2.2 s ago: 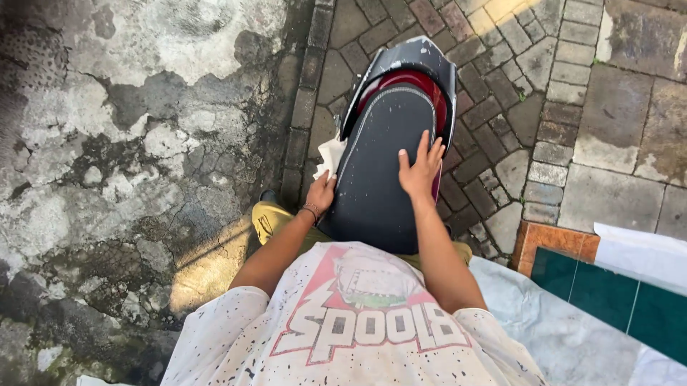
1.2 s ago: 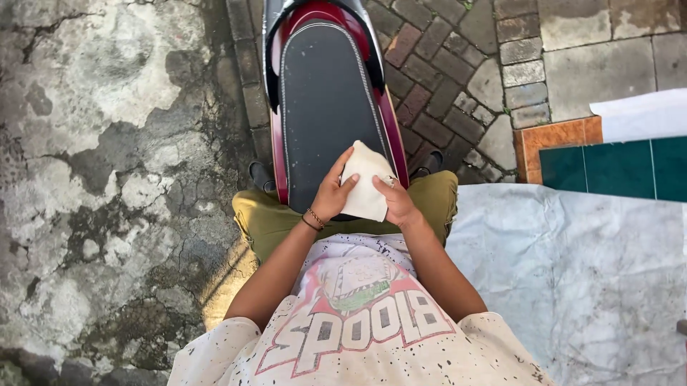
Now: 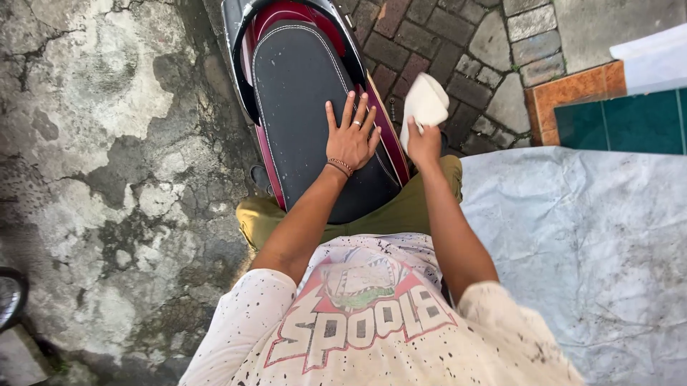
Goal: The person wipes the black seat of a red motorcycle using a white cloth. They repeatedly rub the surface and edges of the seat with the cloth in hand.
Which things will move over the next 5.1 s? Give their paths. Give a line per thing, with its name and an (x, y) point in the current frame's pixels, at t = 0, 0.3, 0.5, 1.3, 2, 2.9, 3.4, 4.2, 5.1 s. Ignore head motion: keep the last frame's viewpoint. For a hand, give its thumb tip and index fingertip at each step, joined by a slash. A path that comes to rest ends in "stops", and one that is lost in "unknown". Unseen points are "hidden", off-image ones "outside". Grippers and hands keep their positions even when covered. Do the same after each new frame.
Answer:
white cloth: (425, 105) (383, 93) (403, 153) (408, 147) (265, 143) (288, 160) (281, 124) (257, 124) (318, 144)
left hand: (380, 127)/(374, 105) (371, 128)/(376, 103) (370, 129)/(376, 105) (378, 122)/(377, 101) (271, 144)/(277, 148) (299, 182)/(301, 165) (295, 138)/(292, 122) (273, 135)/(269, 126) (297, 149)/(285, 124)
right hand: (407, 118)/(414, 122) (380, 117)/(380, 116) (407, 171)/(409, 171) (411, 160)/(405, 158) (307, 132)/(303, 106) (298, 146)/(287, 128) (304, 150)/(295, 135) (300, 150)/(291, 135) (348, 137)/(335, 129)

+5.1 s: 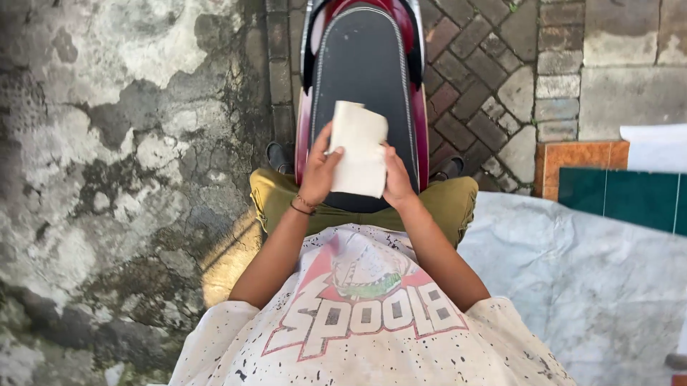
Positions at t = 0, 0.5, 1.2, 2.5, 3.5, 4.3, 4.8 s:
white cloth: (359, 149) (432, 147) (418, 81) (432, 103) (383, 139) (323, 99) (317, 167)
left hand: (339, 148)/(332, 122) (406, 116)/(414, 90) (398, 110)/(401, 83) (396, 110)/(397, 87) (369, 130)/(371, 119) (337, 119)/(337, 104) (310, 178)/(313, 174)
right hand: (392, 150)/(377, 139) (427, 147)/(429, 156) (412, 98)/(409, 101) (426, 123)/(431, 109) (382, 146)/(387, 134) (358, 129)/(359, 111) (357, 136)/(358, 118)

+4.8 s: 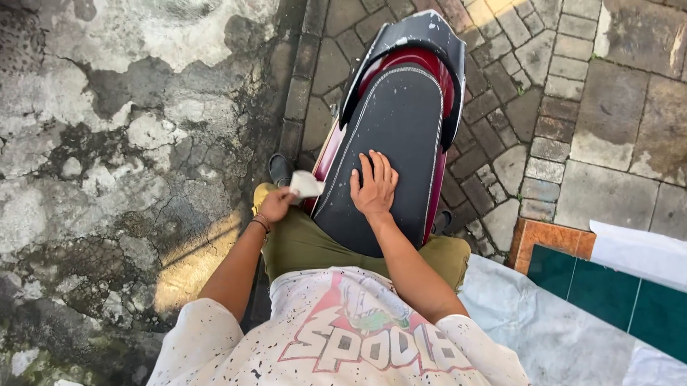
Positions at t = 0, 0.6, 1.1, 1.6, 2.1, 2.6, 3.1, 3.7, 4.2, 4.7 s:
white cloth: (305, 186) (323, 159) (299, 140) (315, 167) (319, 140) (314, 178) (324, 153) (318, 150) (313, 191) (361, 191)
left hand: (295, 194)/(299, 192) (326, 183)/(330, 170) (299, 147)/(300, 151) (310, 184)/(316, 175) (318, 157)/(320, 144) (314, 193)/(317, 184) (325, 172)/(332, 167) (319, 168)/(321, 163) (315, 206)/(320, 201) (347, 196)/(354, 189)
right hand: (355, 168)/(360, 152) (353, 172)/(359, 156) (353, 171)/(359, 154) (354, 171)/(361, 153) (358, 167)/(365, 150) (360, 167)/(366, 150) (356, 167)/(362, 151) (336, 184)/(341, 169) (334, 185)/(336, 172) (381, 202)/(399, 175)

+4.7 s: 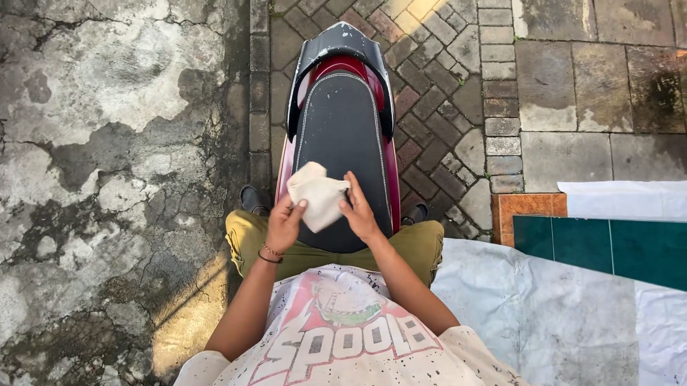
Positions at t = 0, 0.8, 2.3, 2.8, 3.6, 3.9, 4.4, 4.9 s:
white cloth: (317, 195) (375, 176) (359, 195) (362, 180) (350, 181) (368, 165) (352, 164) (336, 158)
left hand: (303, 203)/(309, 194) (343, 181)/(338, 159) (334, 182)/(324, 158) (333, 182)/(330, 159) (314, 177)/(309, 156) (311, 186)/(303, 170) (341, 214)/(306, 175) (342, 216)/(305, 177)
right hand: (338, 200)/(350, 172) (367, 189)/(374, 175) (365, 207)/(355, 184) (371, 195)/(363, 169) (348, 193)/(337, 170) (367, 180)/(366, 150) (349, 179)/(342, 151) (332, 170)/(321, 148)

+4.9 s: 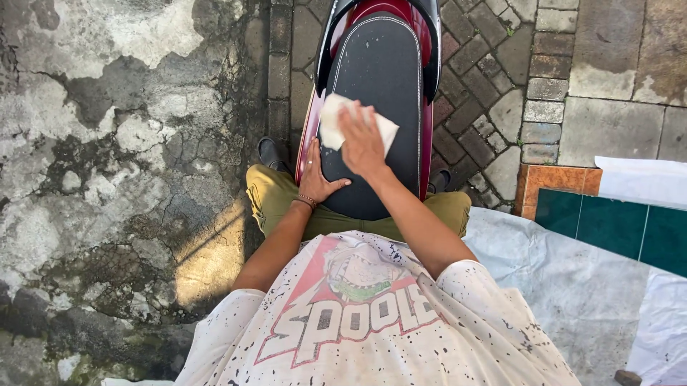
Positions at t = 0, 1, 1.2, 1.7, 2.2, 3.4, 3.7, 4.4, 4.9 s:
white cloth: (352, 123) (334, 126) (378, 94) (378, 140) (380, 142) (370, 144) (360, 111) (375, 82) (400, 92)
left hand: (352, 184)/(318, 139) (347, 177)/(316, 138) (349, 173)/(316, 135) (345, 132)/(327, 108) (339, 133)/(324, 109) (333, 143)/(320, 121) (352, 155)/(320, 122) (357, 159)/(320, 121) (357, 134)/(328, 104)
right hand: (347, 136)/(337, 111) (334, 136)/(314, 124) (370, 107)/(366, 94) (373, 152)/(364, 129) (383, 157)/(370, 130) (369, 154)/(355, 130) (349, 119)/(345, 95) (371, 95)/(364, 68) (394, 110)/(405, 78)

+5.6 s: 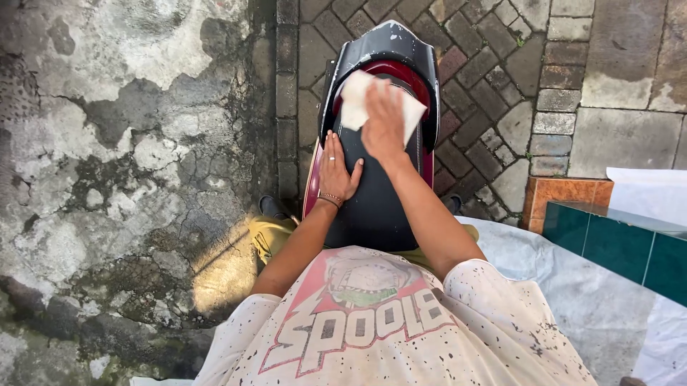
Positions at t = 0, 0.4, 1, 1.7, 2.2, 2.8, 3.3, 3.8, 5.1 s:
white cloth: (376, 104) (377, 121) (369, 147) (413, 136) (432, 164) (387, 213) (395, 150) (424, 177) (390, 202)
left hand: (362, 159)/(336, 133) (363, 161)/(334, 133) (352, 164)/(331, 140) (349, 158)/(326, 135) (350, 156)/(328, 134) (348, 153)/(328, 133) (343, 155)/(324, 137) (339, 155)/(321, 139) (354, 155)/(348, 131)
right hand: (371, 121)/(364, 92) (378, 129)/(362, 104) (381, 160)/(368, 144) (420, 152)/(423, 126) (432, 184)/(434, 167) (393, 221)/(370, 208) (389, 159)/(383, 138) (425, 188)/(426, 183) (388, 209)/(375, 197)

